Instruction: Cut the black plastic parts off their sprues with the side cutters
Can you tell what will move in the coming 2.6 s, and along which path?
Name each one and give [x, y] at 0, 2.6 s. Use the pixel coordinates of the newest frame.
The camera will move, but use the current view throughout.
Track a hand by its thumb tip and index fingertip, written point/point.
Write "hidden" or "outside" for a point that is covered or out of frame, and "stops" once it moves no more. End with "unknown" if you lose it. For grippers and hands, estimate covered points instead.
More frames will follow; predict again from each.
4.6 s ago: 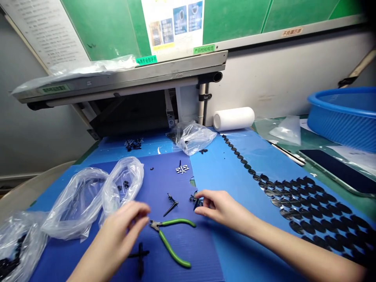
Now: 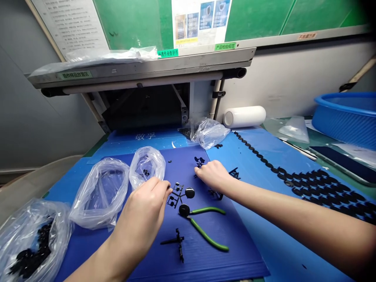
black plastic sprue: [200, 163] [231, 176]
black sprue with round discs: [181, 197] [211, 266]
left hand: [169, 189]/[172, 190] [146, 223]/[149, 223]
right hand: [200, 177]/[200, 173] [246, 258]/[235, 273]

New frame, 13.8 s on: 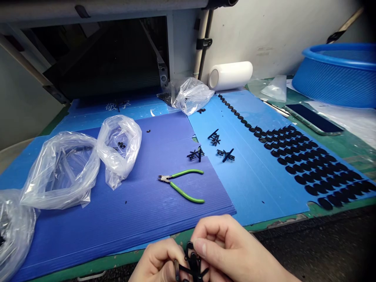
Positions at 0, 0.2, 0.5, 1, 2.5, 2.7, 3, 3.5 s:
black plastic sprue: [193, 267] [193, 269] [194, 267] [193, 265] hidden outside hidden hidden

